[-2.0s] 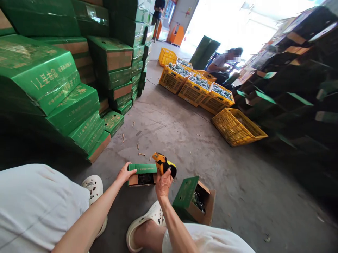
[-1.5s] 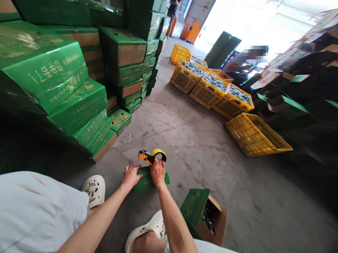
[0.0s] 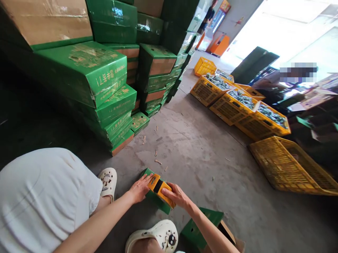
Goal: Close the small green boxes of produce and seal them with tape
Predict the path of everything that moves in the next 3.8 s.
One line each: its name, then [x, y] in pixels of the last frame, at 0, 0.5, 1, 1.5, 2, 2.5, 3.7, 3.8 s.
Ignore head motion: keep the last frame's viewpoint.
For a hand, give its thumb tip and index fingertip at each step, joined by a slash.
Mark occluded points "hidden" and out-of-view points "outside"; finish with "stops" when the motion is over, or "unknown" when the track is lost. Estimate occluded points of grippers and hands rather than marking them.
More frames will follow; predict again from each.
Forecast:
left hand: [144, 196]/[157, 182] [145, 175]/[148, 176] [144, 179]/[143, 178] [135, 166]/[135, 169] [131, 165]/[131, 167] [139, 172]/[139, 175] [143, 199]/[154, 172] [143, 198]/[154, 173]
right hand: [162, 189]/[163, 192] [159, 186]/[165, 192] [156, 185]/[162, 190] [160, 189]/[168, 194] [159, 187]/[166, 193] [159, 186]/[166, 193] [158, 189]/[165, 193] [162, 193]/[169, 198]

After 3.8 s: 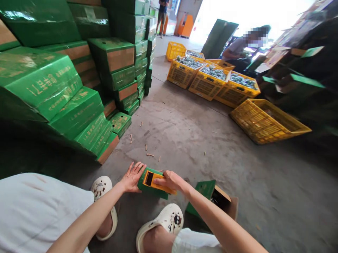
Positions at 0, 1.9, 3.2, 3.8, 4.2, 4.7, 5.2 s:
small green produce box: [153, 183] [134, 182] [135, 182] [141, 180] stops
orange tape dispenser: [158, 182] [169, 189] [167, 182] [162, 183] [160, 183] [172, 185] [168, 184]
left hand: [141, 192]/[146, 166] [145, 198]/[154, 174] [134, 191]/[144, 170] [145, 169]/[149, 178] [148, 175]/[146, 177] [130, 169]/[129, 172] [132, 170]/[132, 172]
right hand: [155, 181]/[164, 184] [163, 190]/[171, 186] [161, 183]/[166, 179] [158, 184]/[169, 185] [157, 185]/[166, 186] [170, 187]/[177, 188] [164, 185]/[172, 185]

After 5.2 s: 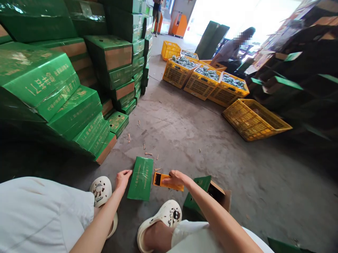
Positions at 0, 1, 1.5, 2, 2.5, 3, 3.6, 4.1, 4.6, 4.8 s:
small green produce box: [141, 179] [132, 176] [137, 179] [135, 179] [135, 178] [137, 177] [137, 179] [129, 173] stops
orange tape dispenser: [167, 181] [145, 176] [152, 180] [167, 187] [162, 184] [161, 184] [159, 185] [142, 174] [145, 179] [141, 177]
left hand: [131, 170]/[131, 171] [129, 167]/[119, 162] [135, 170]/[126, 165] [131, 168]/[128, 164] [128, 168]/[123, 163] [144, 189]/[135, 167] [139, 188]/[131, 166] [133, 188]/[123, 170] [132, 190]/[130, 171] [130, 186]/[124, 167]
right hand: [163, 183]/[171, 182] [141, 177]/[148, 178] [149, 181]/[156, 182] [162, 186]/[170, 187] [159, 185]/[165, 186] [157, 185]/[164, 186] [155, 185]/[162, 187] [136, 172]/[145, 175] [139, 176]/[147, 181] [134, 173]/[141, 176]

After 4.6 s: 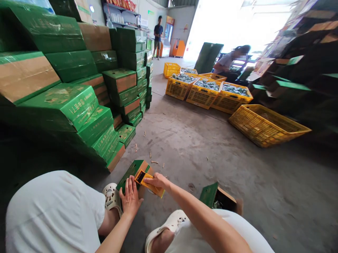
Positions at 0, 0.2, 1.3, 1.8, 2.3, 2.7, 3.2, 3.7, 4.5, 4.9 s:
small green produce box: [135, 179] [134, 177] [145, 183] [147, 183] [142, 178] [138, 173] [145, 180] [146, 181] [143, 178] [143, 179]
orange tape dispenser: [149, 183] [145, 181] [179, 205] [178, 204] [161, 186] [147, 175] [160, 186] [165, 194] [172, 187] [171, 171]
left hand: [138, 196]/[135, 176] [136, 192]/[130, 172] [146, 196]/[140, 173] [146, 197]/[144, 175] [137, 184]/[134, 169] [134, 164]/[132, 160] [143, 171]/[139, 168] [143, 171]/[139, 169] [151, 198]/[152, 178] unknown
right hand: [144, 179]/[151, 185] [139, 177]/[145, 181] [175, 199]/[184, 208] [173, 199]/[184, 205] [154, 183]/[162, 188] [143, 172]/[148, 179] [156, 183]/[165, 190] [159, 188]/[168, 194] [167, 185]/[171, 185] [168, 168]/[171, 173]

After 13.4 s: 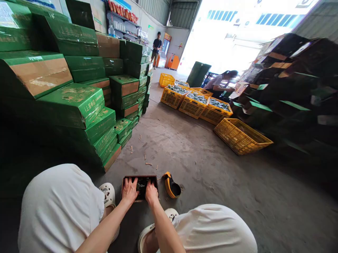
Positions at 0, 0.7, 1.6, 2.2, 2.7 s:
left hand: [136, 191]/[137, 178] [141, 188]/[144, 181] [139, 182]/[136, 179] [136, 188]/[135, 184] [134, 186]/[133, 181]
right hand: [150, 190]/[149, 181] [152, 185]/[149, 179] [145, 192]/[147, 179] [140, 182]/[139, 177] [140, 183]/[136, 177]

